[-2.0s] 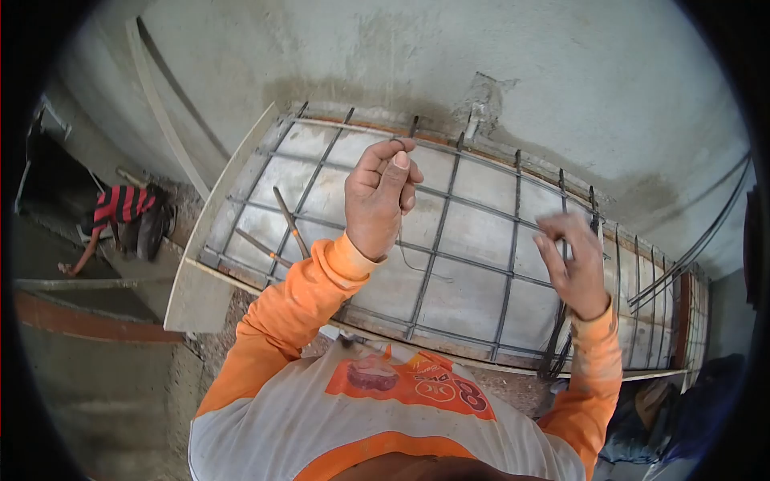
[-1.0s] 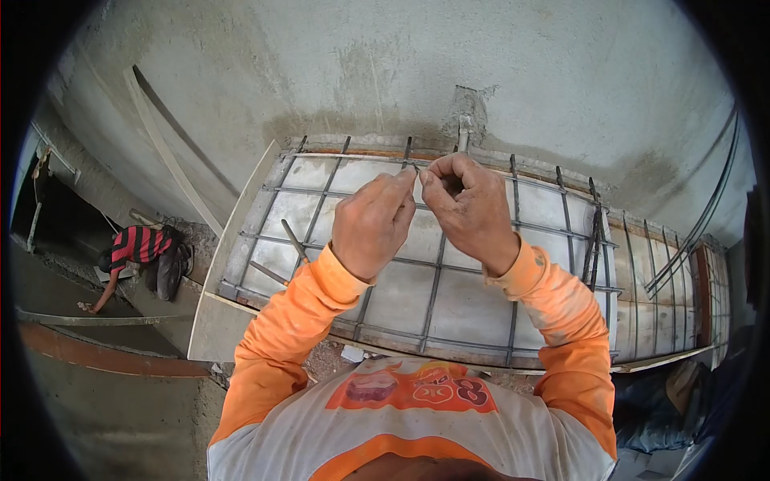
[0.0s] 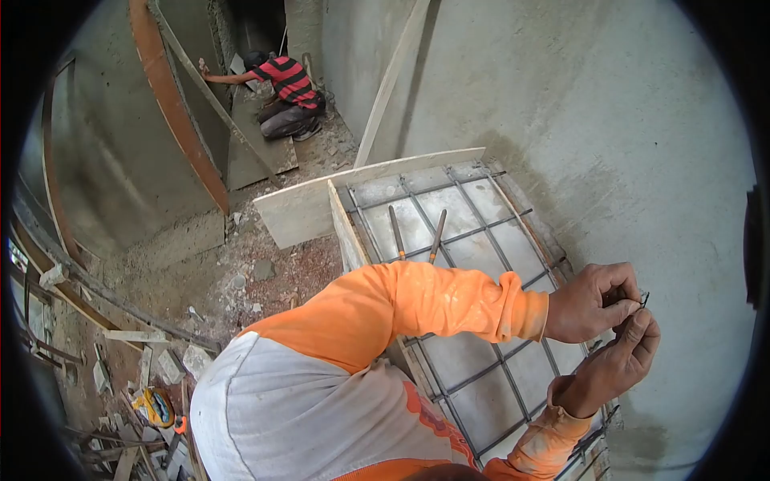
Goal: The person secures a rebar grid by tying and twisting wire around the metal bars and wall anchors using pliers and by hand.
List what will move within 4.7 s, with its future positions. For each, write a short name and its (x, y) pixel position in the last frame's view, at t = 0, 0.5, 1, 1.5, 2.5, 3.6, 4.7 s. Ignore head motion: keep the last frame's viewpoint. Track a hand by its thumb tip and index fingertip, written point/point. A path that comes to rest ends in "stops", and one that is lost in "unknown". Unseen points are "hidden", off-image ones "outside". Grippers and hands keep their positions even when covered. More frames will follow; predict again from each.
thin tie wire: (642, 303) (646, 311) (644, 317) (654, 310) (609, 287) (590, 304) hidden
left hand: (632, 310)/(630, 304) (631, 315)/(630, 313) (631, 322)/(628, 311) (634, 312)/(636, 309) (599, 302)/(597, 287) (576, 306)/(581, 297) (565, 291)/(582, 287)
right hand: (645, 316)/(633, 313) (650, 317)/(649, 315) (647, 330)/(632, 321) (660, 325)/(651, 319) (620, 300)/(610, 290) (592, 313)/(584, 310) (582, 293)/(569, 290)

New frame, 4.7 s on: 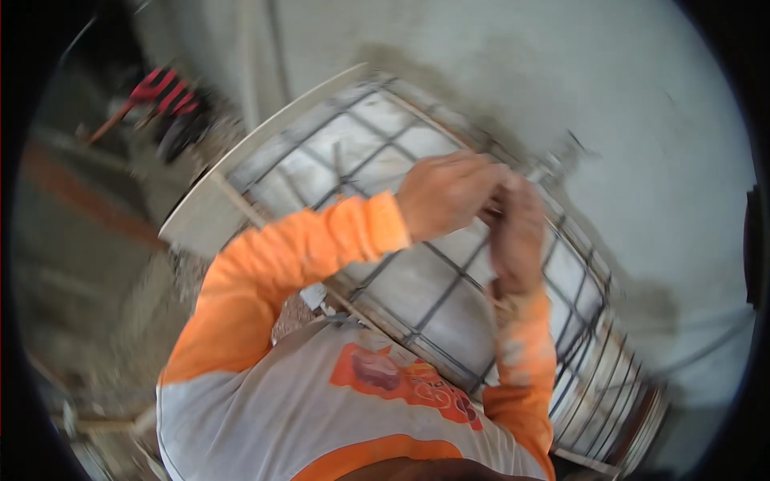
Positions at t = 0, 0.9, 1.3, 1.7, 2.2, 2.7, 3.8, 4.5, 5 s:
thin tie wire: hidden (534, 202) (561, 258) (579, 309) (553, 243) (539, 223) (533, 196) (548, 202) (583, 174)
left hand: (488, 182)/(508, 172) (470, 183)/(476, 179) (484, 195)/(484, 181) (522, 85)/(527, 86) (504, 222)/(504, 211) (509, 243)/(492, 219) (525, 163)/(511, 167) (526, 181)/(517, 177) (521, 186)/(521, 184)
right hand: (512, 178)/(496, 179) (533, 182)/(521, 195) (484, 182)/(489, 158) (525, 202)/(527, 179) (566, 268)/(564, 258) (550, 244)/(548, 244) (529, 213)/(528, 215) (542, 218)/(545, 218) (536, 165)/(536, 161)

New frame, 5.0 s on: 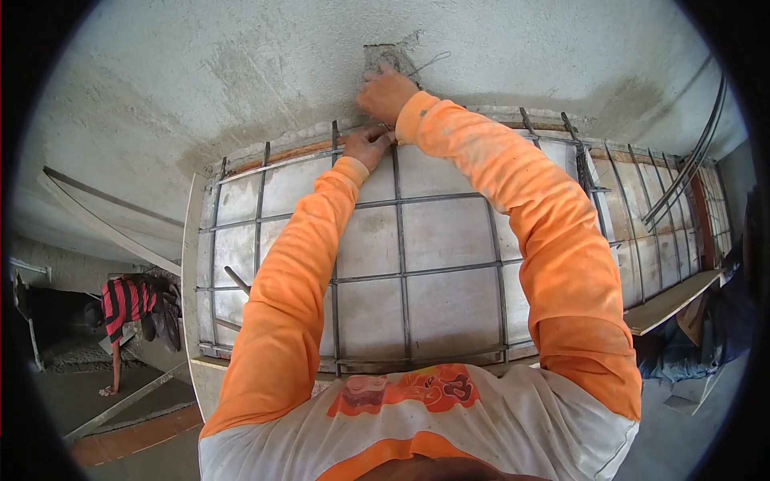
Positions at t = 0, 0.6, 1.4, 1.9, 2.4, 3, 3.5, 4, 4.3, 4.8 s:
metal pincer pliers with orange-banded handles: (238, 291) (238, 291) (238, 291) (238, 291) (262, 307) (347, 159) (405, 100) (416, 103) (420, 117) (407, 99)
thin tie wire: (415, 72) (389, 136) (385, 127) (403, 147) (424, 172) (424, 172) (429, 167) (423, 170) (428, 182) (428, 153)
left hand: (387, 136)/(388, 132) (383, 123)/(385, 130) (397, 109)/(397, 112) (257, 274)/(253, 274) (273, 292)/(267, 301) (317, 124)/(324, 122) (404, 90)/(395, 102) (413, 96)/(400, 100) (418, 124)/(406, 126) (415, 109)/(402, 109)
right hand: (375, 109)/(372, 104) (399, 136)/(398, 133) (391, 141)/(390, 137) (387, 130)/(393, 131) (246, 282)/(264, 242) (346, 14)/(354, 57) (428, 41)/(431, 68) (450, 53)/(445, 76) (469, 79)/(460, 98) (410, 60)/(421, 79)

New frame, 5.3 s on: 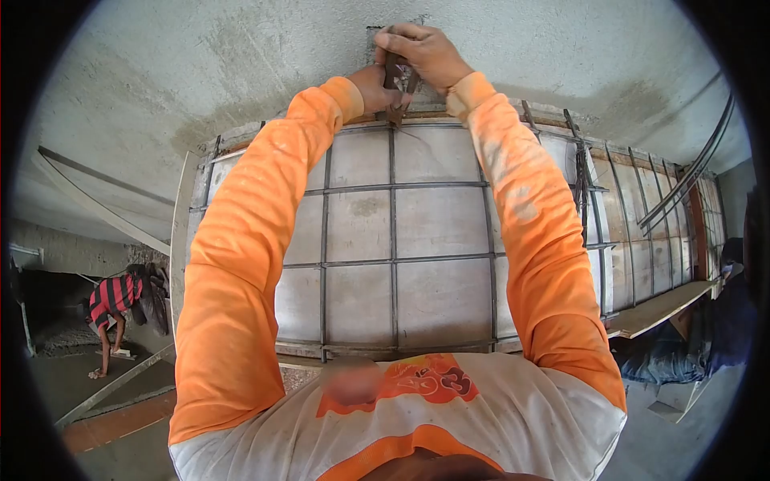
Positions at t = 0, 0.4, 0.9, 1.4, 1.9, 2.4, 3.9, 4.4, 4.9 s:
metal pincer pliers with orange-banded handles: (398, 84) (382, 83) (415, 88) (407, 64) (405, 58) (395, 76) (327, 322) (304, 321) (346, 315)
thin tie wire: (411, 135) (357, 134) hidden hidden hidden hidden (271, 215) (250, 256) (221, 279)
left hand: (410, 92)/(402, 84) (399, 91)/(396, 80) (363, 80)/(379, 94) (436, 75)/(411, 62) (431, 91)/(433, 75) (416, 86)/(415, 79) (268, 247)/(295, 263) (237, 284)/(264, 274) (245, 302)/(256, 294)
right hand: (383, 41)/(377, 49) (352, 50)/(372, 34) (423, 49)/(448, 50) (383, 44)/(426, 36) (377, 30)/(411, 28) (350, 29)/(352, 48) (346, 314)/(346, 274) (312, 384)/(293, 327) (405, 210)/(413, 187)

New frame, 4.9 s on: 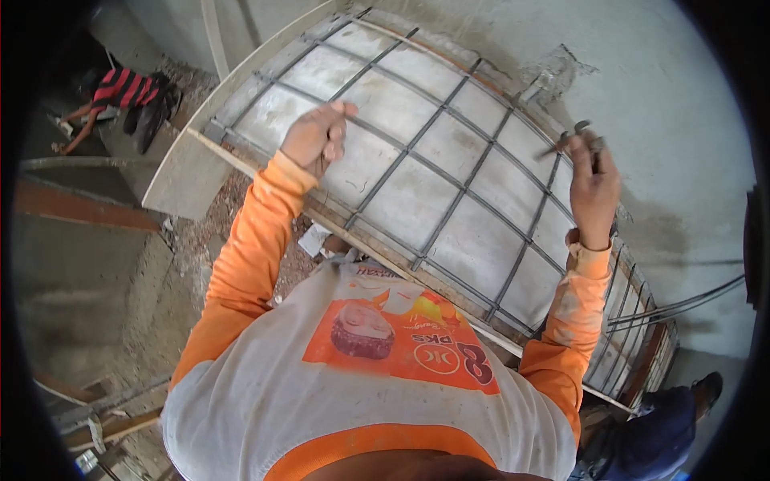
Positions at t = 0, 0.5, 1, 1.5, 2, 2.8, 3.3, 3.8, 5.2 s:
metal pincer pliers with orange-banded handles: (573, 142) (522, 187) stops
thin tie wire: (346, 81) (296, 79) (225, 126) (238, 114) (252, 105) (282, 89) (236, 97) (220, 110) (222, 125)
left hand: (348, 115)/(361, 118) (287, 99)/(307, 100) (222, 161)/(240, 156) (235, 143)/(255, 140) (195, 157)/(213, 148) (265, 117)/(290, 113) (229, 143)/(250, 135) (217, 152)/(237, 143) (221, 160)/(241, 151)
right hand: (579, 138)/(580, 134) (450, 172)/(449, 156) (364, 179)/(354, 176) (369, 178)/(368, 174) (360, 155)/(363, 152) (392, 152)/(395, 155) (390, 149)/(395, 154) (392, 151)/(394, 155) (351, 98)/(352, 92)

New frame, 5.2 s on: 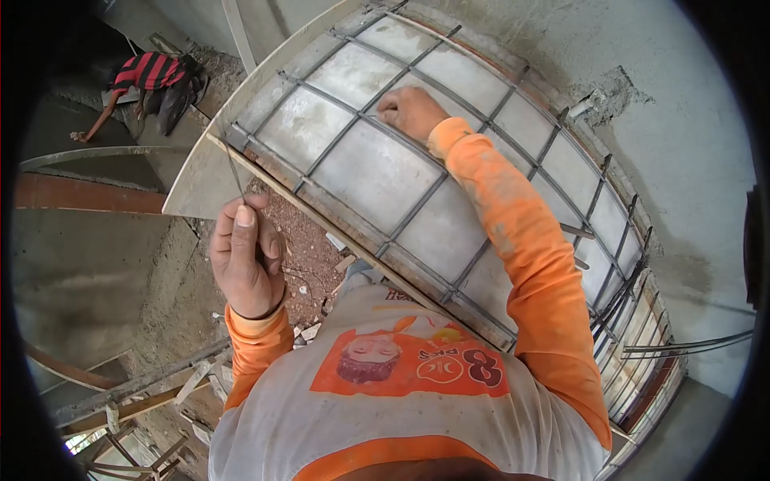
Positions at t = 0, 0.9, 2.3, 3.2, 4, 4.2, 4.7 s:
thin tie wire: (235, 171) (434, 170) (529, 100) (517, 84) (523, 88) (520, 88) (514, 84)
left hand: (237, 215)/(260, 201) (428, 181)/(437, 196) (510, 116)/(500, 108) (506, 67)/(499, 63) (511, 75)/(504, 70) (508, 71)/(504, 68) (507, 72)/(495, 65)
right hand: (387, 109)/(388, 101) (460, 134)/(441, 135) (542, 117)/(540, 118) (533, 97)/(531, 103) (537, 106)/(537, 108) (531, 108)/(530, 111) (526, 97)/(524, 101)

